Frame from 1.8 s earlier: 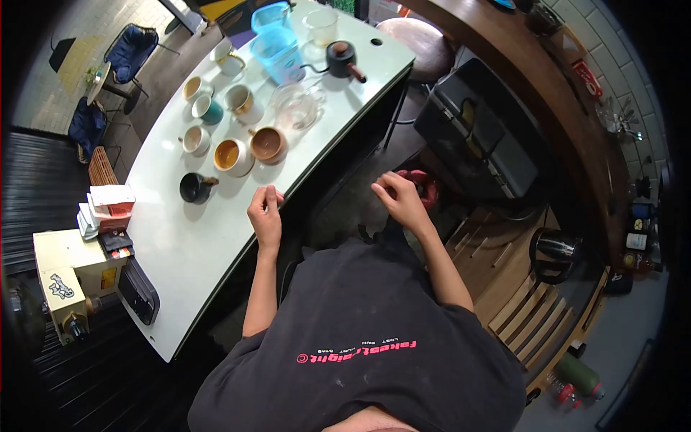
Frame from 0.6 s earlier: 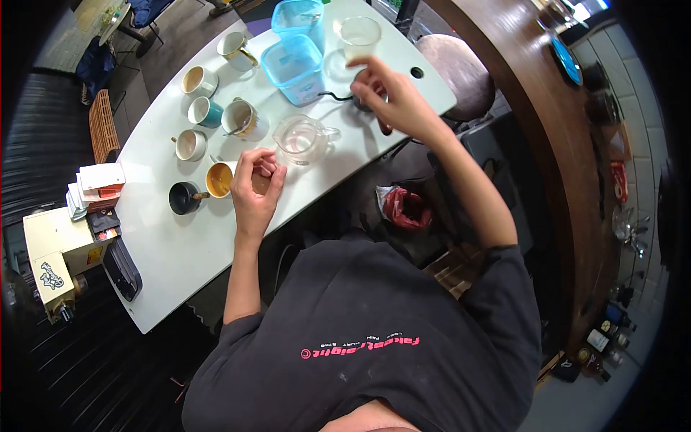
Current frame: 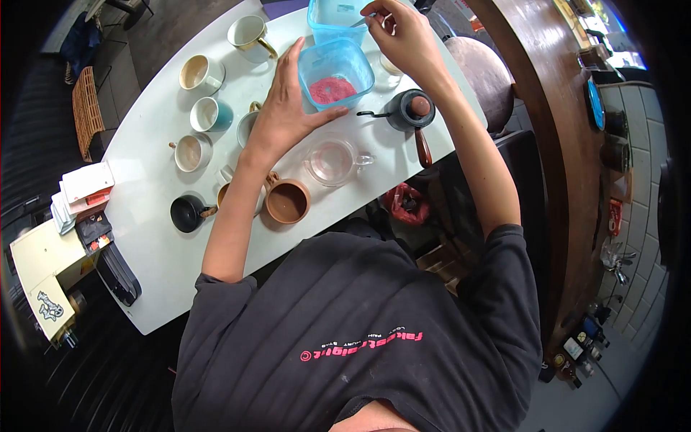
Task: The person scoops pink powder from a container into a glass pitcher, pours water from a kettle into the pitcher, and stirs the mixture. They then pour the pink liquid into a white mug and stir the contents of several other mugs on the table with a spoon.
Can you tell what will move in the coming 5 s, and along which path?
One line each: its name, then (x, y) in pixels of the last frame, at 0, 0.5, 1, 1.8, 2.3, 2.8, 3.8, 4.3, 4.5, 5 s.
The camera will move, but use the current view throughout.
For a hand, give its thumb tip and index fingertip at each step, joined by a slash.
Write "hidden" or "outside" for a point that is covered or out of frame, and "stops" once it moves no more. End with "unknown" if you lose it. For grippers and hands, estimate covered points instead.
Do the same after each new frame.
blue plastic container of pink powder: (335, 75) (338, 77) (360, 102) (446, 183) (449, 222) (442, 230) (444, 229) (440, 224) (435, 219) (438, 218)
long metal spoon: (361, 22) (331, 17) outside (520, 267) (489, 272) (480, 276) (481, 276) (474, 278) (485, 273) (468, 270)
left hand: (348, 110)/(303, 38) (345, 108)/(310, 41) (357, 132)/(336, 55) (450, 222)/(490, 195) (453, 257)/(489, 247) (447, 267)/(477, 239) (448, 263)/(482, 246) (441, 261)/(478, 235) (434, 260)/(475, 231) (435, 259)/(482, 234)
right hand: (372, 20)/(368, 15) (330, 6)/(335, 4) outside (506, 286)/(521, 287) (481, 281)/(491, 283) (478, 284)/(485, 285) (477, 284)/(485, 286) (471, 287)/(478, 289) (478, 289)/(487, 291) (450, 286)/(469, 285)

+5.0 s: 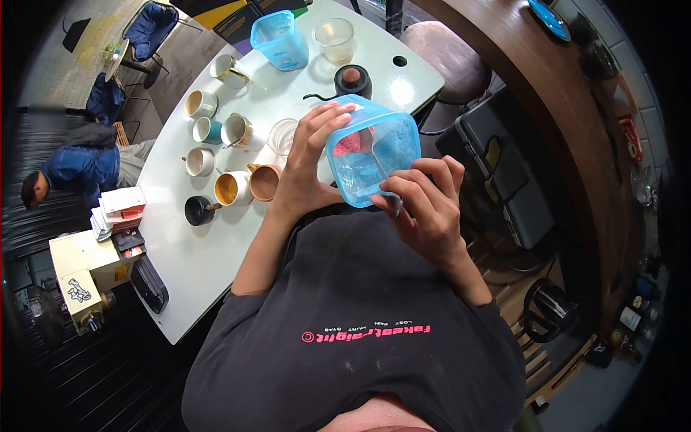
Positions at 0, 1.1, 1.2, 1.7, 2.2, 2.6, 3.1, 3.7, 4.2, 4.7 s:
blue plastic container of pink powder: (370, 150) (353, 146) (352, 146) (341, 147) (342, 144) (342, 142) (324, 120) (316, 103) (306, 86) (297, 85)
long metal spoon: (380, 168) (397, 153) (397, 154) (379, 160) (378, 156) (376, 150) (360, 115) (336, 100) (351, 81) (338, 90)
left hand: (367, 183)/(351, 113) (358, 170)/(320, 109) (358, 174)/(322, 109) (351, 174)/(307, 115) unknown
right hand: (372, 195)/(385, 184) (452, 152)/(441, 148) (450, 154)/(439, 148) (416, 170)/(419, 156) (408, 167)/(413, 154) (413, 155)/(414, 145) (393, 118)/(398, 116) (353, 94)/(361, 97) (403, 67)/(392, 75) (390, 69)/(379, 79)

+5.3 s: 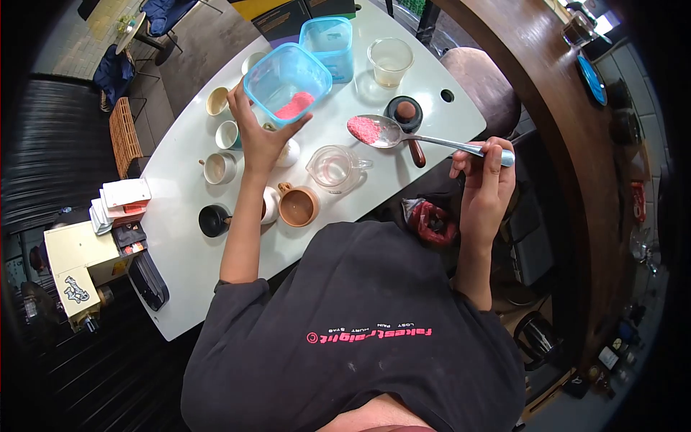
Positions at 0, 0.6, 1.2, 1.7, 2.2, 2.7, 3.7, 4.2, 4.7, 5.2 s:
blue plastic container of pink powder: (287, 84) (289, 80) (304, 89) (316, 98) (315, 95) (305, 95) stops
long metal spoon: (426, 139) (372, 153) (357, 157) (329, 94) (319, 100) (325, 93) stops
black gooseneck kettle with wooden handle: (403, 114) (403, 114) (403, 114) (403, 114) (403, 114) (403, 114) (398, 117) (410, 115) (388, 125) (368, 129)
round black lid with wooden knob: (406, 110) (406, 110) (406, 110) (406, 110) (406, 110) (406, 110) (405, 111) (420, 111) (385, 136) (358, 151)
left hand: (314, 115)/(255, 73) (306, 104)/(262, 71) (314, 115)/(274, 78) (321, 126)/(286, 75) (316, 123)/(295, 84) (315, 130)/(284, 81) (333, 193)/(309, 151) (334, 189)/(312, 154) (342, 189)/(322, 148) (341, 189)/(321, 147)
right hand: (500, 145)/(483, 142) (406, 142)/(403, 147) (381, 176)/(386, 168) (330, 91)/(339, 83) (315, 97)/(323, 89) (325, 100)/(330, 80) (414, 132)/(402, 141) (427, 131)/(419, 149) (407, 151)/(411, 162) (387, 160)/(394, 160)

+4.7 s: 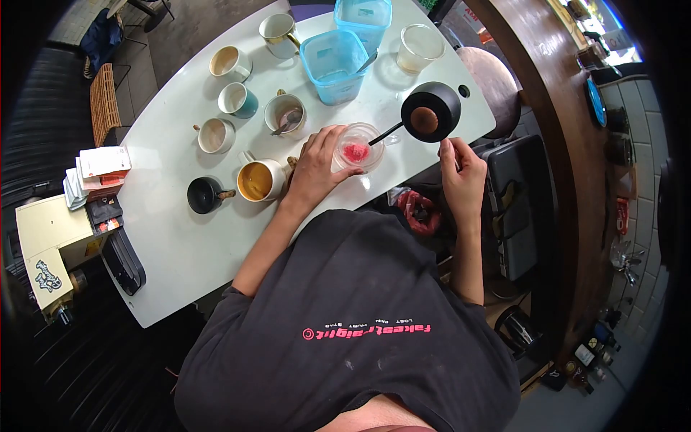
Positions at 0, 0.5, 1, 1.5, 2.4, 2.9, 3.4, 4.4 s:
black gooseneck kettle with wooden handle: (431, 110) (415, 109) (401, 113) (396, 117) stops
round black lid with wooden knob: (424, 120) (400, 131) (387, 137) (382, 142) (377, 149) stops
right hand: (442, 138)/(442, 150) (426, 144)/(431, 146) (412, 147)/(423, 150) (398, 154)/(418, 151) stops

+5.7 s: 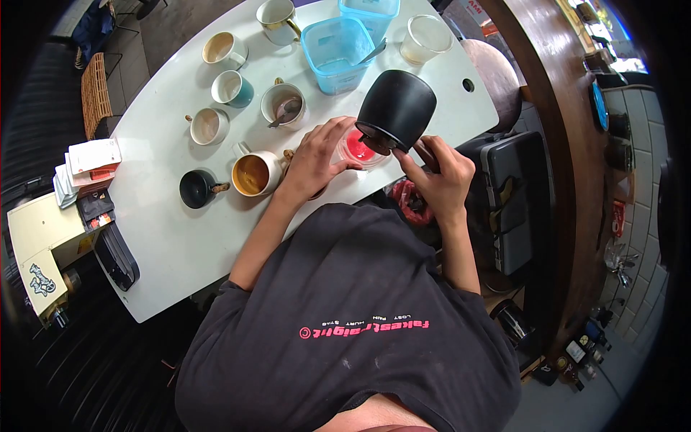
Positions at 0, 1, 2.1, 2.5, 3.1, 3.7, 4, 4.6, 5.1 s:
black gooseneck kettle with wooden handle: (396, 109) (456, 121) (540, 319) (541, 329) (553, 321) (558, 320) (557, 317) (554, 317) (553, 311)
round black lid with wooden knob: (377, 140) (456, 127) (536, 310) (538, 320) (548, 314) (557, 325) (558, 321) (557, 329) (568, 323)
left hand: (355, 164)/(350, 118) (360, 177)/(355, 140) (516, 338)/(515, 332) (526, 339)/(523, 336) (541, 329)/(536, 328) (545, 332)/(542, 328) (544, 330)/(540, 327) (543, 328)/(537, 326) (543, 320)/(537, 319)
right hand: (398, 149)/(419, 142) (467, 146)/(451, 160) (526, 332)/(521, 327) (530, 339)/(529, 330) (546, 349)/(553, 347) (555, 335)/(564, 335) (555, 330)/(565, 331) (556, 336)/(564, 338) (568, 328)/(572, 329)

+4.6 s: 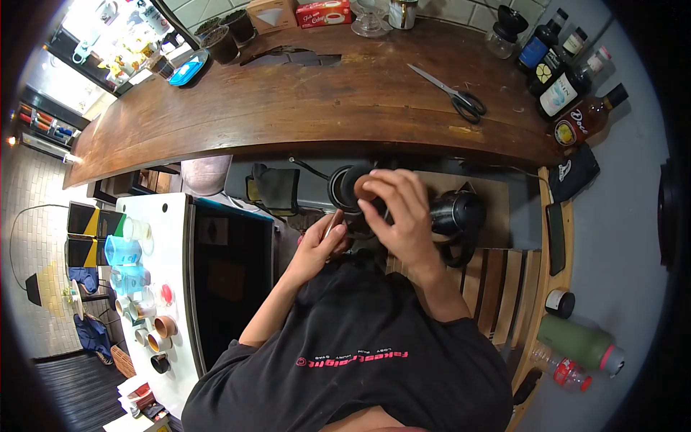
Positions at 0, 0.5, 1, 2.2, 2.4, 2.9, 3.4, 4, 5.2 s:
black gooseneck kettle with wooden handle: (348, 188) (339, 187) (343, 188) (387, 173) (382, 178) (357, 186) (366, 196) (367, 205) (381, 226)
round black lid with wooden knob: (364, 187) (437, 127) stops
steel and black electric kettle: (457, 217) (457, 217) (457, 217) (454, 215) (454, 213) (453, 215) (458, 220) (429, 233) (439, 247)
left hand: (343, 220)/(344, 228) (331, 216)/(335, 224) (334, 217)/(338, 224) (374, 200)/(380, 210) (368, 199)/(376, 207) (345, 204)/(348, 217) (352, 214)/(353, 213) (352, 223)/(351, 228) (366, 246)/(361, 248)
right hand: (366, 198)/(371, 179) (436, 131)/(443, 121) (432, 127)/(440, 117) (461, 247)/(472, 240) (455, 239)/(460, 239) (463, 233)/(465, 238) (476, 246)/(483, 244) (446, 259)/(468, 255) (442, 269)/(469, 245)

